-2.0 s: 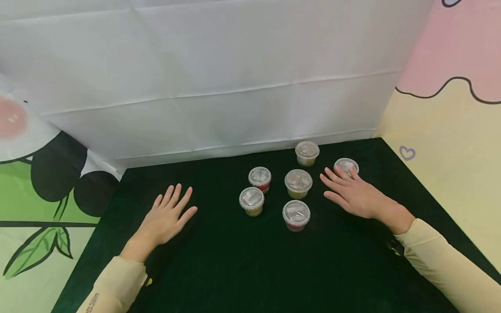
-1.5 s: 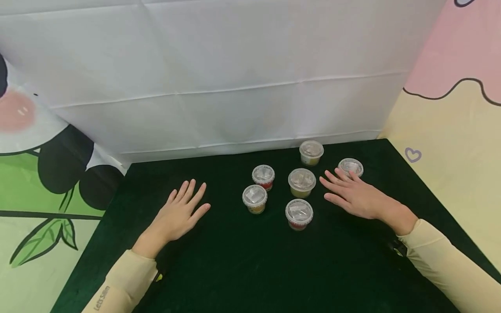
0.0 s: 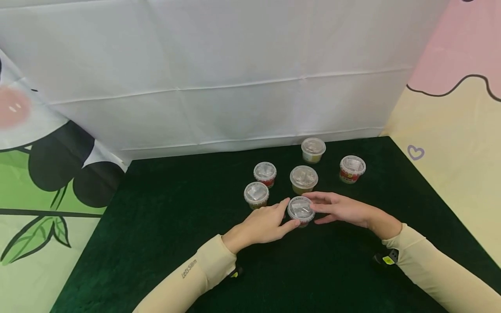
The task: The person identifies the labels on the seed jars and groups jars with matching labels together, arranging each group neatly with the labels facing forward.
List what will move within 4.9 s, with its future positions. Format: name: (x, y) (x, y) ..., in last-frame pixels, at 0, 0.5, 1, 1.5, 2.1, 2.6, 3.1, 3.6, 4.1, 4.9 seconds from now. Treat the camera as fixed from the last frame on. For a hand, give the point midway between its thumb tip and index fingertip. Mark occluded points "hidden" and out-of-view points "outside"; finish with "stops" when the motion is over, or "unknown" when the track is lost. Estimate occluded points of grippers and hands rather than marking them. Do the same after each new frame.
red-label seed jar: (301, 211) (301, 211) (298, 204) (288, 188) (271, 172) (265, 172) stops
left hand: (286, 209) (287, 208) (287, 201) (276, 183) (256, 162) (252, 164) (251, 165) (248, 167) (246, 166) (252, 167)
right hand: (300, 199) (301, 205) (298, 195) (290, 173) (274, 159) (268, 159) stops

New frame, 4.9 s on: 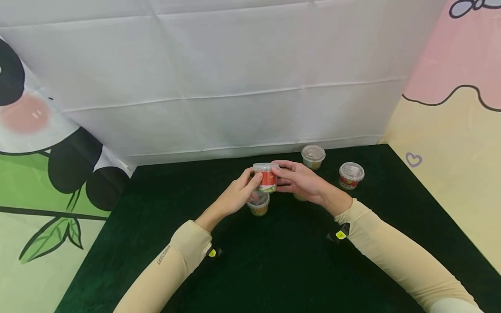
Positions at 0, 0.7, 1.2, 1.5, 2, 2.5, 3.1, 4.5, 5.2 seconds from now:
red-label seed jar: (265, 177) (267, 175) (266, 176) (265, 176) (266, 177) (262, 175) (234, 168) (206, 175) (206, 175)
left hand: (253, 172) (251, 172) (252, 171) (250, 171) (251, 173) (246, 170) (219, 162) (192, 173) (194, 173)
right hand: (266, 165) (271, 160) (268, 162) (266, 164) (268, 164) (263, 162) (236, 155) (207, 175) (208, 179)

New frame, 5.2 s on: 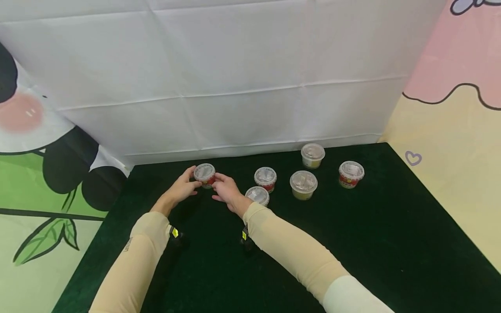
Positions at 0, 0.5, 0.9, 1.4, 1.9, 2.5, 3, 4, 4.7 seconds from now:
left hand: (193, 173) (190, 172) (199, 174) (233, 198) (245, 202) (247, 200) (248, 201) (248, 200) (246, 193)
right hand: (207, 178) (206, 180) (212, 180) (248, 180) (264, 195) (258, 196) (259, 198) (259, 199) (260, 192)

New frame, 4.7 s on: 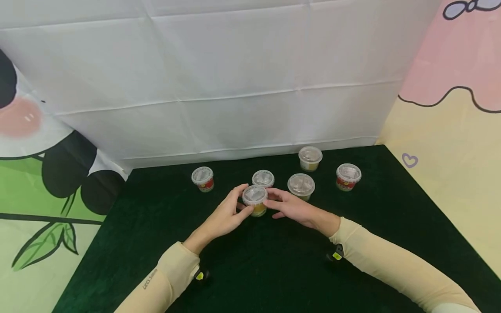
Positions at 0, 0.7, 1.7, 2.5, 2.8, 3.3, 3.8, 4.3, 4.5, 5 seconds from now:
left hand: (244, 195) (241, 180) (240, 181) (239, 181) (240, 184) (241, 181) (240, 181) (238, 180) (238, 181) (241, 189)
right hand: (257, 194) (257, 184) (260, 183) (260, 184) (259, 184) (255, 186) (257, 183) (258, 179) stops

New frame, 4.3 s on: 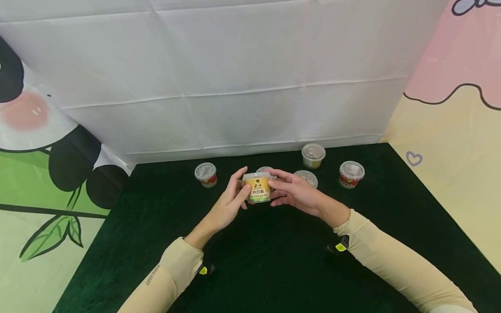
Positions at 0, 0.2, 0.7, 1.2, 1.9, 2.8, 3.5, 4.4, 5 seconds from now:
yellow-label seed jar: (257, 188) (258, 190) (258, 189) (258, 190) (254, 194) (252, 194) (245, 198) (211, 207) (199, 213)
left hand: (241, 176) (241, 178) (244, 186) (243, 187) (239, 190) (237, 190) (230, 194) (198, 207) (186, 212)
right hand: (262, 176) (261, 177) (261, 175) (261, 177) (258, 182) (256, 183) (248, 188) (212, 203) (200, 209)

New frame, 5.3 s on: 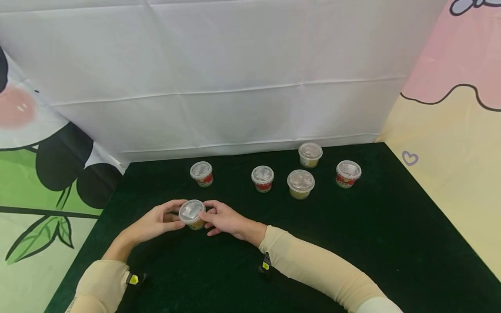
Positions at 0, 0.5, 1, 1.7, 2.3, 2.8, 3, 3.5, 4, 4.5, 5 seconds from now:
left hand: (180, 211) (179, 211) (179, 210) (175, 212) (175, 212) (192, 197) (206, 190) (241, 177) (250, 175) stops
right hand: (195, 208) (194, 208) (193, 210) (196, 208) (200, 211) (212, 195) (227, 183) (264, 166) (261, 172) stops

